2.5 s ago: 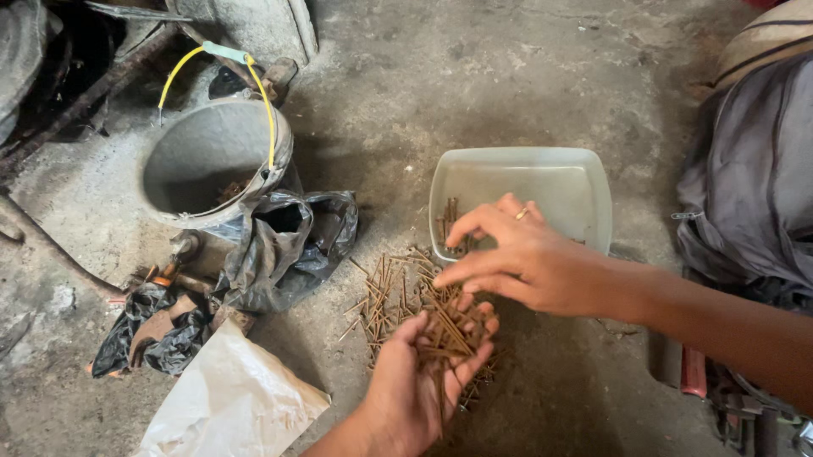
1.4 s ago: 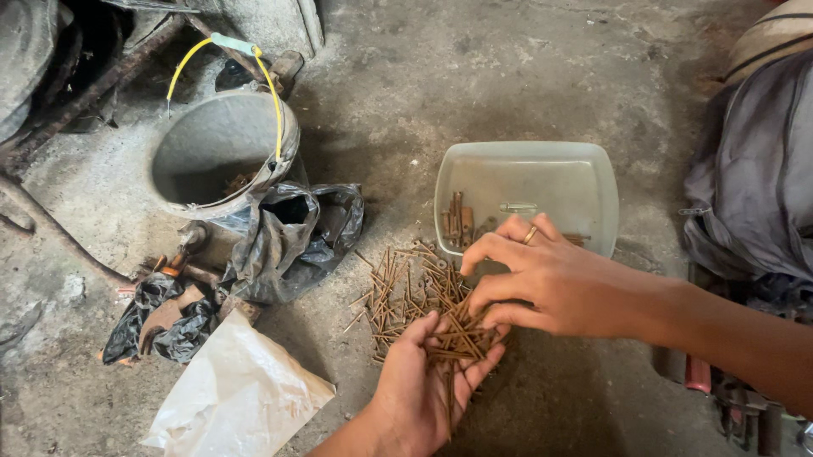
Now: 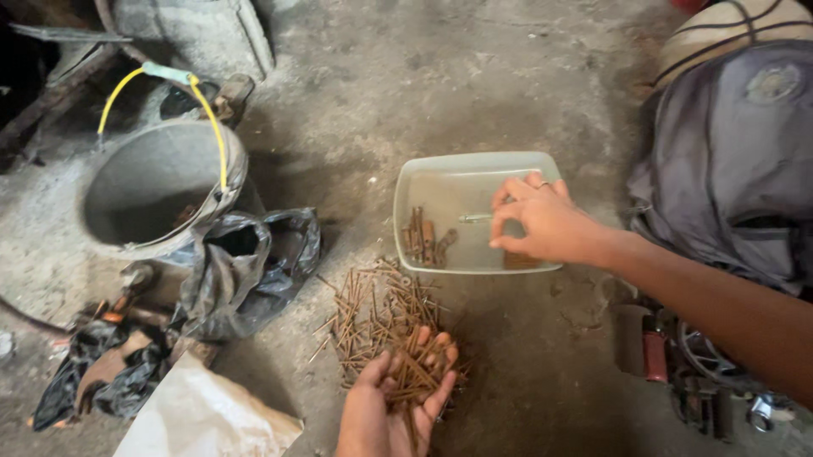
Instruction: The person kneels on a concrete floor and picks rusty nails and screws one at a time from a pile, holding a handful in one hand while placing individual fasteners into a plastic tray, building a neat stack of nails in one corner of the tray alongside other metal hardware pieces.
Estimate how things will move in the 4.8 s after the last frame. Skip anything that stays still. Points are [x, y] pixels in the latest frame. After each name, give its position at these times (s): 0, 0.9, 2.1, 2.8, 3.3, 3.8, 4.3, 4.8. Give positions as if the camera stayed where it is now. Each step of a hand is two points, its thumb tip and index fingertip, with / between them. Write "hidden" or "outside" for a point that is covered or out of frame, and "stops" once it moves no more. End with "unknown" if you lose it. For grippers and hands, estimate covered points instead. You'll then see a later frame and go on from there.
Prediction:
left hand: [388, 351]/[426, 330] [388, 354]/[427, 334] [391, 352]/[428, 334] [391, 350]/[429, 330] [399, 352]/[436, 337] stops
right hand: [497, 249]/[502, 242] [518, 230]/[518, 226] [528, 240]/[526, 236] [486, 251]/[486, 244] [432, 353]/[415, 346] [428, 361]/[419, 351] [433, 343]/[430, 332] [440, 354]/[439, 341]

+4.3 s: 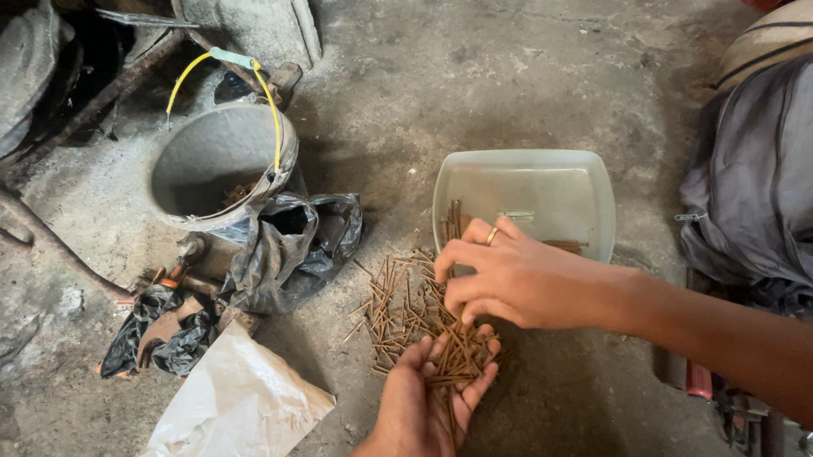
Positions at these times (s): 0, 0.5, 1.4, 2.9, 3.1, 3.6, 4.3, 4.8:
right hand: [467, 326]/[464, 316] [473, 338]/[472, 326] [518, 256]/[523, 249] [493, 267]/[488, 255] [467, 302]/[461, 293] [463, 318]/[447, 322] [471, 330]/[470, 324] [480, 316]/[481, 308]

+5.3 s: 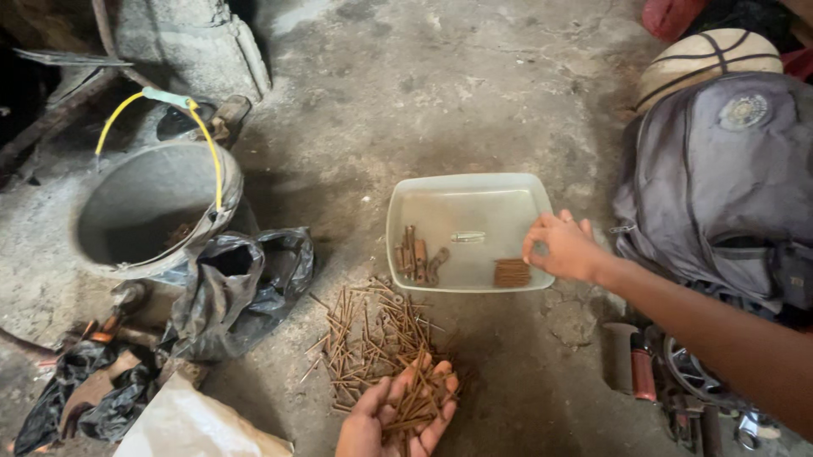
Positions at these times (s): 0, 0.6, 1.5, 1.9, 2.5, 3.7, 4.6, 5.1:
right hand: [530, 262]/[529, 260] [525, 270]/[521, 262] [500, 270]/[488, 261] [445, 364]/[436, 363] [444, 394]/[434, 402] [521, 252]/[513, 250] [517, 253]/[509, 254] [477, 267]/[469, 263]

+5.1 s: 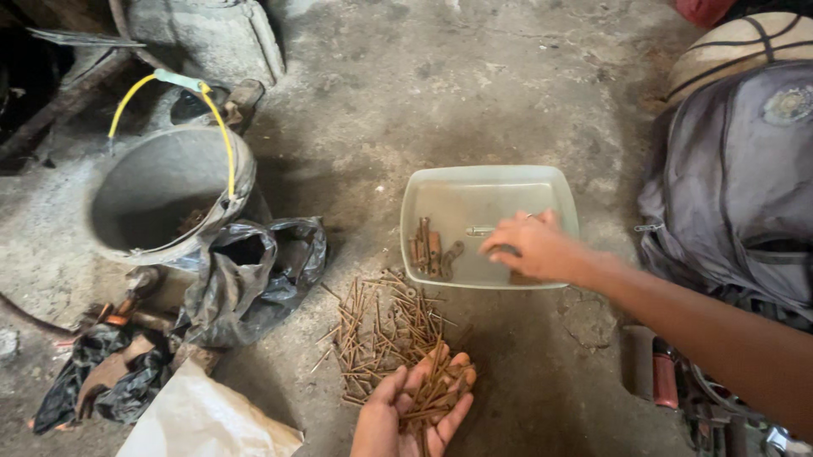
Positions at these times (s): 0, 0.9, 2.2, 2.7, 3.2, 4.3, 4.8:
rusty nail: hidden [444, 367] [528, 243] [528, 253] hidden hidden hidden
right hand: [493, 262]/[484, 257] [453, 361]/[454, 358] [545, 248]/[544, 247] [543, 253]/[538, 246] [539, 249]/[525, 243] [459, 373]/[451, 361] [464, 362]/[455, 352]

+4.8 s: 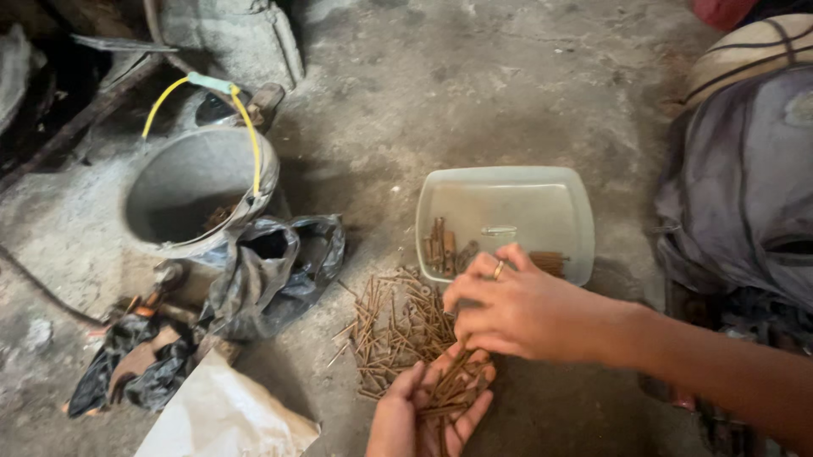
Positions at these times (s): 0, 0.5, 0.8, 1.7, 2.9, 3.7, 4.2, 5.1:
rusty nail: [459, 359] [540, 252] [540, 250] hidden hidden hidden hidden hidden
rusty nail: hidden hidden hidden hidden [465, 349] [544, 249] [539, 251] [535, 253]
left hand: [419, 363]/[462, 349] [410, 380]/[451, 364] [413, 375]/[452, 358] [420, 359]/[465, 345] [425, 359]/[475, 340] [414, 377]/[457, 363] [418, 376]/[461, 361] [412, 372]/[454, 360]
right hand: [477, 351]/[468, 341] [558, 255]/[555, 254] [552, 252]/[552, 251] [467, 310]/[460, 302] [482, 340]/[483, 331] [558, 256]/[563, 251] [553, 258]/[557, 254] [550, 258]/[532, 248]

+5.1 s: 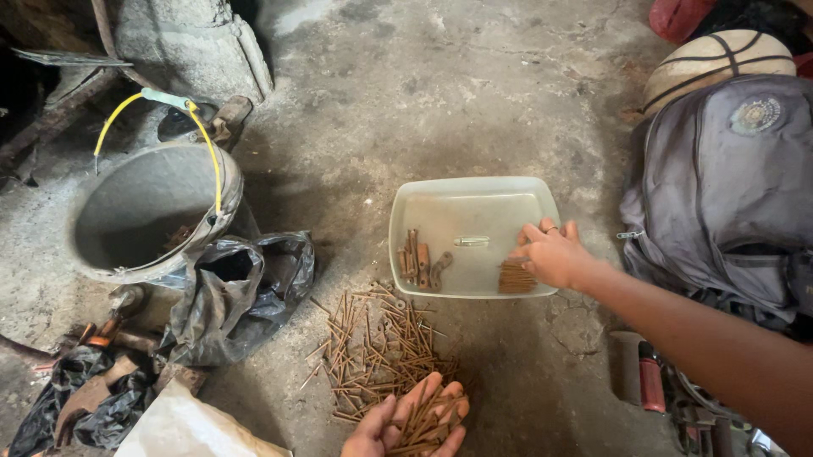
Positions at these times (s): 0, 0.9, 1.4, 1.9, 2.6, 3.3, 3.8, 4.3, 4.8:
handful of rusty nails: [424, 423] [431, 414] [416, 417] [416, 417] [422, 423] [405, 419] [401, 421] [401, 420] [401, 413]
rusty nail: hidden hidden [446, 390] [454, 385] [431, 416] [513, 267] [518, 268] hidden hidden
left hand: [392, 394]/[435, 379] [403, 385]/[450, 364] [385, 389]/[433, 362] [383, 390]/[434, 364] [396, 388]/[437, 376] [378, 391]/[422, 367] [373, 390]/[414, 367] [373, 390]/[416, 367] [373, 377]/[419, 355]
right hand: [529, 268]/[512, 258] [473, 296]/[456, 287] [463, 410]/[462, 385] [472, 390]/[477, 367] [437, 419]/[434, 398] [526, 270]/[523, 265] [537, 270]/[538, 266] [523, 258]/[519, 248] [432, 343]/[427, 331]

